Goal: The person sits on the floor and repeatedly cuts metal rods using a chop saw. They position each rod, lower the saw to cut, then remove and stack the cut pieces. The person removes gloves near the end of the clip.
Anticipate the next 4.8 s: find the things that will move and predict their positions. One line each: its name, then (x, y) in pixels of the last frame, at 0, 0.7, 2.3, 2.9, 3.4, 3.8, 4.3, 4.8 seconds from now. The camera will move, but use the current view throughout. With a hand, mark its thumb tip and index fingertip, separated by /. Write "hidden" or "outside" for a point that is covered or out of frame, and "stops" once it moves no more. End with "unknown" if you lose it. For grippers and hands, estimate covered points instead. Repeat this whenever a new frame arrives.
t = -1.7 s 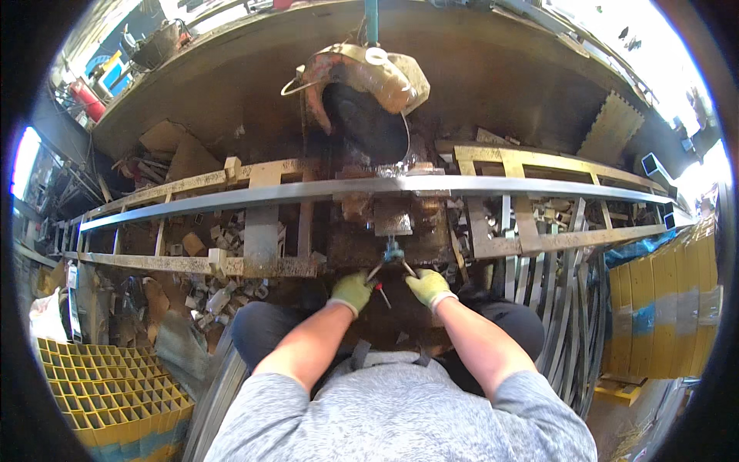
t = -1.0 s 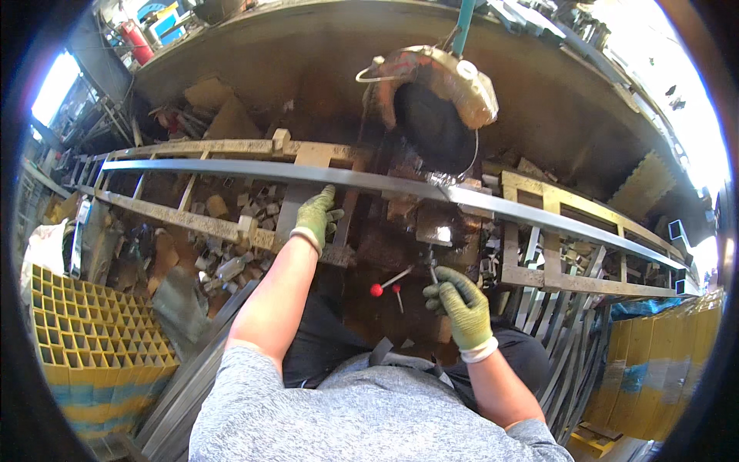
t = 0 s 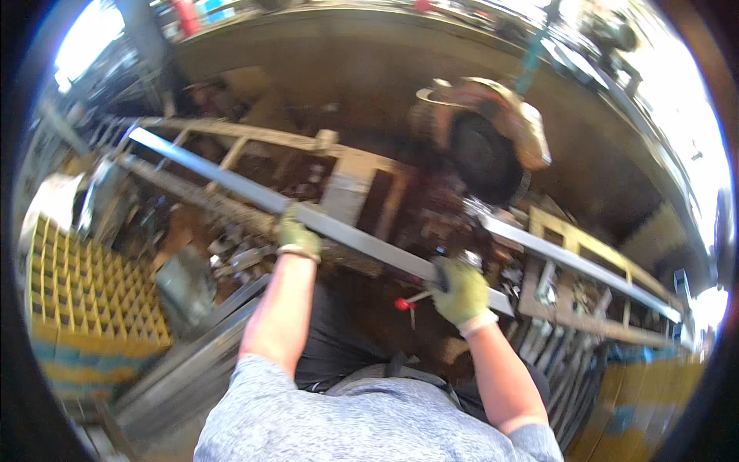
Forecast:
cut square metal tube: (306, 217) (284, 277) (178, 371) (199, 344) hidden hidden hidden hidden
left hand: (286, 197)/(303, 201) (195, 314)/(192, 267) (166, 362)/(173, 355) (184, 340)/(196, 340) (263, 266)/(258, 247) (516, 271)/(530, 247) (536, 249)/(535, 234) (542, 262)/(529, 254)
right hand: (431, 285)/(439, 260) (424, 278)/(422, 242) (251, 341)/(227, 316) (301, 313)/(284, 296) (499, 294)/(507, 276) (559, 263)/(548, 260) stops

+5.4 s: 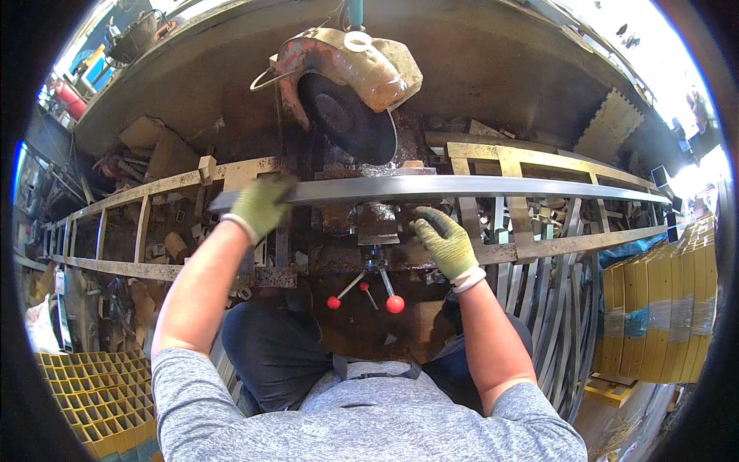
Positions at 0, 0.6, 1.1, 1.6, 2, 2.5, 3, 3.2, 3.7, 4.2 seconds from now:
long square metal tube: (445, 185) (432, 187) (362, 189) (311, 188) (286, 189) (283, 191) (343, 193) (352, 190) (363, 185) (351, 188)
vise handle with red knobs: (369, 280) (369, 280) (369, 280) (369, 280) (369, 280) (369, 280) (369, 280) (369, 280) (401, 274) (374, 272)
left hand: (285, 206)/(291, 180) (245, 218)/(249, 186) (204, 213)/(214, 190) (243, 206)/(251, 189) (226, 207)/(234, 188) (189, 214)/(203, 193) (216, 215)/(215, 182) (274, 208)/(276, 178) (273, 204)/(277, 183) (351, 285)/(346, 275)
right hand: (419, 225)/(418, 212) (420, 222)/(422, 206) (435, 228)/(434, 209) (432, 227)/(429, 211) (426, 223)/(421, 208) (438, 220)/(435, 205) (428, 226)/(427, 209) (385, 266)/(391, 237) (355, 294)/(357, 287) (374, 298)/(394, 278)

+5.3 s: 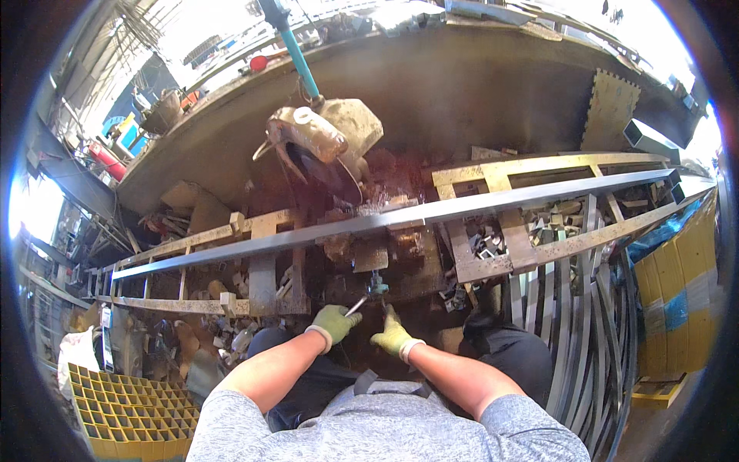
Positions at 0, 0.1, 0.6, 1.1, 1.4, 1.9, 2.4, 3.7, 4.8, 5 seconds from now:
chop saw head with blue handle: (320, 144) (320, 144) (320, 144) (320, 144) (325, 147) (332, 153) (325, 163) (327, 162) (338, 168) (340, 169)
left hand: (361, 313)/(354, 321) (363, 314)/(350, 317) (294, 242)/(292, 233) (294, 243)/(297, 236) (298, 244)/(301, 236) (297, 241)/(292, 231) stops
right hand: (369, 339)/(391, 304) (370, 337)/(389, 303) (374, 130)/(371, 128) outside outside outside outside outside outside outside

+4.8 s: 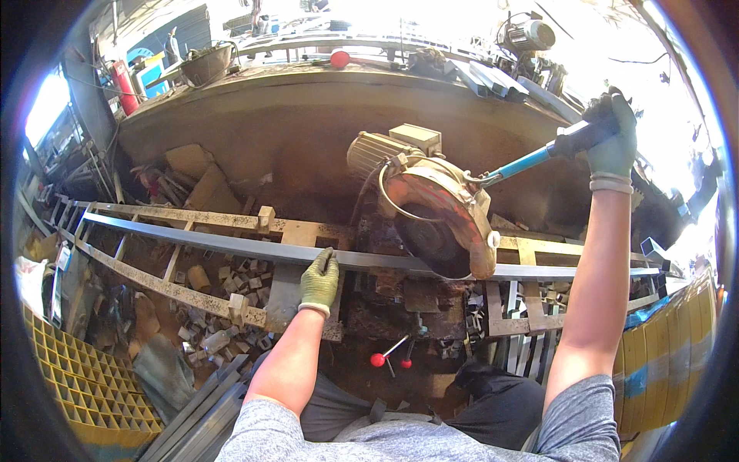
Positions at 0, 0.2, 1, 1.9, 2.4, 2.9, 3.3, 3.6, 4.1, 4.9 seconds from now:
chop saw head with blue handle: (436, 210) (438, 211) (438, 217) (443, 217) (440, 219) (436, 207) (425, 185) (424, 182) (413, 179) (413, 179)
vise handle with red knobs: (397, 346) (397, 346) (397, 346) (397, 346) (397, 346) (397, 346) (397, 346) (397, 346) (406, 341) (420, 335)
left hand: (335, 258)/(331, 251) (335, 258)/(331, 251) (334, 258)/(330, 252) (329, 255)/(327, 247) (331, 257)/(328, 249) (340, 260)/(331, 249) (343, 265)/(334, 251) (347, 263)/(337, 248) (402, 353)/(391, 348) (419, 365)/(419, 368)
right hand: (617, 94)/(610, 89) (623, 105)/(615, 98) (641, 152)/(630, 138) (646, 163)/(638, 149) (646, 174)/(636, 161) (618, 89)/(605, 80) (459, 21)/(463, 20) (467, 34)/(471, 31) (410, 358)/(419, 346) (451, 342)/(442, 330)

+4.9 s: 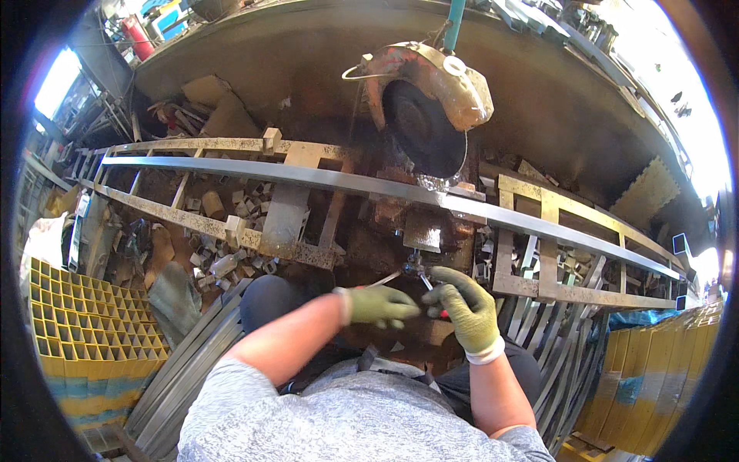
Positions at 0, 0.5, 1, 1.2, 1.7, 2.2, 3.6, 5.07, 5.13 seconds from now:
long square metal tube: (572, 236) (572, 236) (572, 236) (572, 236) (572, 236) (572, 236) (572, 236) (586, 391) (585, 398)
cut square metal tube: (271, 171) (273, 167) (229, 204) (226, 207) (157, 279) (165, 375) (192, 367) hidden hidden
left hand: (409, 308)/(411, 312) (325, 165)/(328, 175) (243, 201)/(259, 201) (250, 204)/(257, 203) (165, 335)/(151, 288) (151, 375)/(154, 368) (208, 323)/(215, 318) (274, 282)/(290, 263) (275, 281)/(292, 262)
right hand: (440, 291)/(434, 273) (429, 299)/(432, 278) (421, 274)/(419, 242) (449, 277)/(448, 253) (433, 261)/(431, 235) (293, 289)/(274, 257) (456, 286)/(462, 268) (597, 364)/(589, 364) (585, 386)/(577, 388)

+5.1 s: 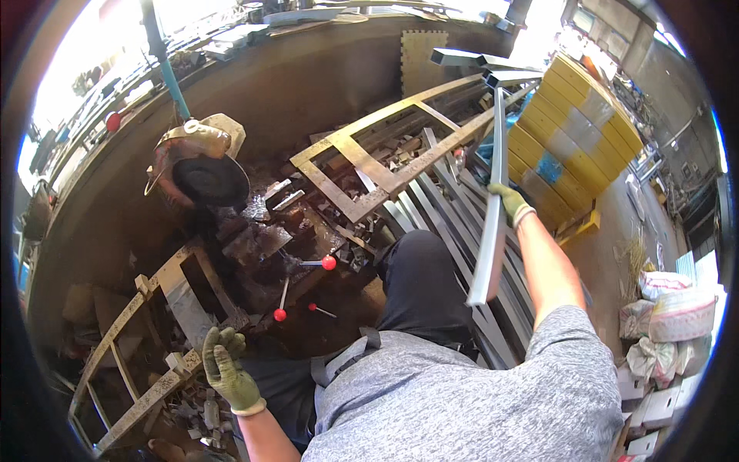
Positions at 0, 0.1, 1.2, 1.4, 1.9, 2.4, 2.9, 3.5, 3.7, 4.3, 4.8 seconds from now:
long square metal tube: (497, 196) (504, 200) (481, 241) (481, 249) (472, 268) (471, 266) hidden hidden hidden hidden hidden
left hand: (217, 352)/(214, 333) (216, 350)/(214, 330) (250, 332)/(246, 318) (252, 324)/(248, 311) (271, 321)/(267, 307) (258, 352)/(251, 337) (242, 371)/(231, 355) (282, 313)/(283, 306) (315, 260)/(317, 248) (295, 221)/(295, 209) (327, 134)/(339, 128)
right hand: (480, 176)/(479, 184) (494, 196)/(494, 205) (462, 267)/(473, 266) (462, 294)/(471, 292) (487, 334)/(495, 325) (491, 310)/(496, 303) (457, 325)/(459, 317) (440, 311)/(441, 310) (432, 295)/(432, 296) (487, 305)/(483, 308) (564, 351)/(557, 352)

